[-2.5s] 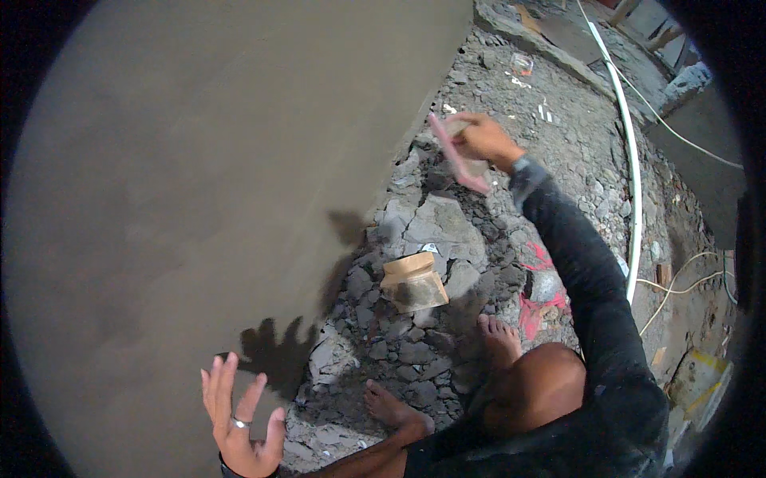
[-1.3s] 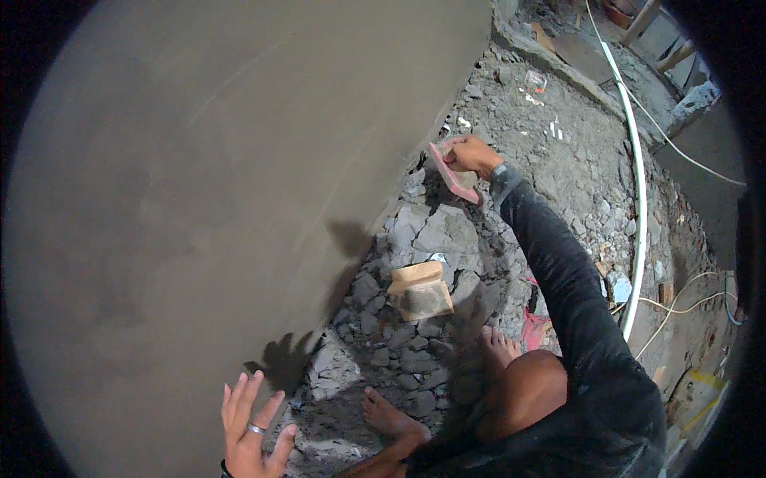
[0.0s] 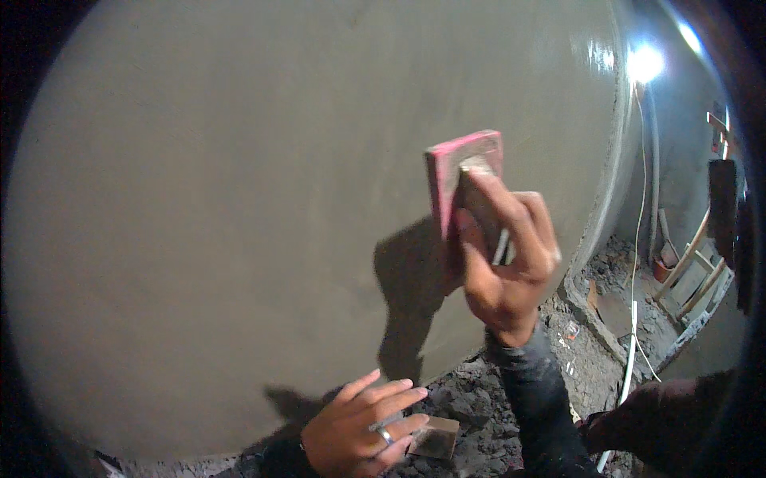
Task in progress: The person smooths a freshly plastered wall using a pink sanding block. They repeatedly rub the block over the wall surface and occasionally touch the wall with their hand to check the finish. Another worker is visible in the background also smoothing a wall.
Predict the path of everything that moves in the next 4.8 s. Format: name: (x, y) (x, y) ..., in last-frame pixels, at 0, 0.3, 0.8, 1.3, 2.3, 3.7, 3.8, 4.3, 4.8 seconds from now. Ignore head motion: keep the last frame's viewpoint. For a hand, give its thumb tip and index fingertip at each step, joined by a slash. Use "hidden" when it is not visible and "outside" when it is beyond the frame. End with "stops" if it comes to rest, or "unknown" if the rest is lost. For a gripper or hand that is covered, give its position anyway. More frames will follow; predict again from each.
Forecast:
pink sanding block: (467, 209) (445, 202) (466, 215) (450, 224) (488, 335) (490, 378) (482, 378) (473, 375) (487, 384)
left hand: (400, 445)/(422, 423) (383, 455)/(402, 434) (379, 475)/(396, 457) outside/(407, 459) (352, 231)/(362, 144) (295, 420)/(294, 376) (311, 444)/(307, 412) (306, 451)/(307, 431) (307, 457)/(310, 436)
right hand: (478, 221)/(481, 175) (448, 207)/(445, 162) (471, 218)/(472, 165) (456, 221)/(456, 171) (478, 349)/(504, 311) (494, 364)/(490, 359) (487, 366)/(483, 361) (477, 363)/(475, 359) (487, 368)/(485, 366)

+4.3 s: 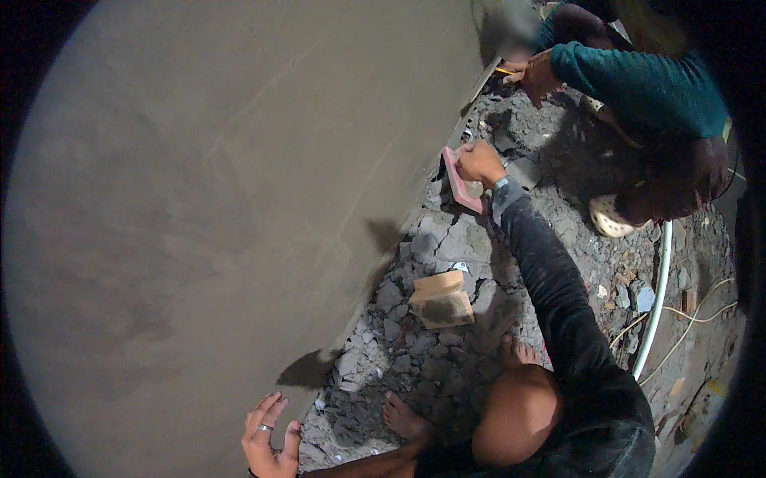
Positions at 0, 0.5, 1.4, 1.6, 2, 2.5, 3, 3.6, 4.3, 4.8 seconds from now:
pink sanding block: (463, 179) (483, 189) hidden hidden hidden hidden hidden hidden hidden hidden
left hand: (295, 426)/(284, 405) (298, 433)/(287, 410) (325, 431)/(326, 409) (345, 402)/(349, 376) (353, 378)/(346, 351) (358, 365)/(352, 340) (349, 378)/(337, 354) (362, 391)/(348, 364) (373, 389)/(360, 352) (359, 423)/(342, 378)
right hand: (459, 163)/(454, 159) (471, 169)/(469, 165) unknown

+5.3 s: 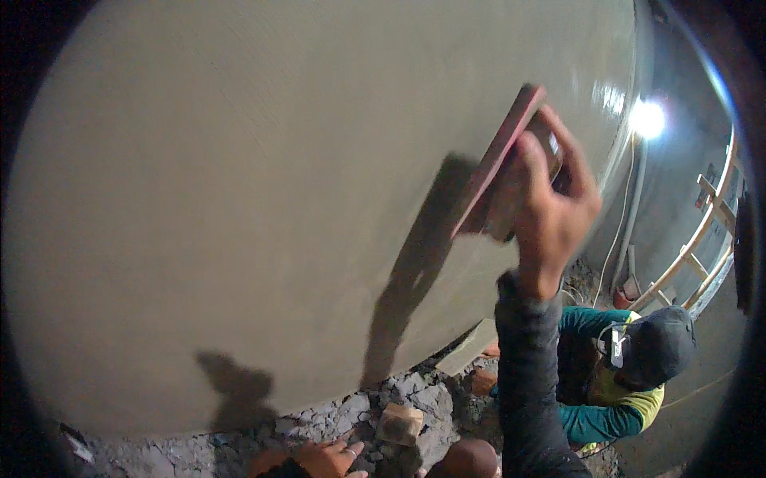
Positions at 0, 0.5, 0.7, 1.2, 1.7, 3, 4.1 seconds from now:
pink sanding block: (505, 165) (447, 221) (474, 149) (459, 289) (546, 297) (453, 343) (464, 337)
left hand: (365, 475)/(360, 442) outside/(371, 448) outside/(385, 451) (376, 408)/(384, 371) (375, 367)/(394, 311) (390, 462)/(404, 454) (364, 436)/(382, 415)
right hand: (516, 158)/(527, 127) (467, 205)/(470, 173) (490, 142)/(488, 120) (460, 303)/(472, 277) (582, 296)/(573, 274) (456, 340)/(483, 327) (466, 346)/(489, 328)

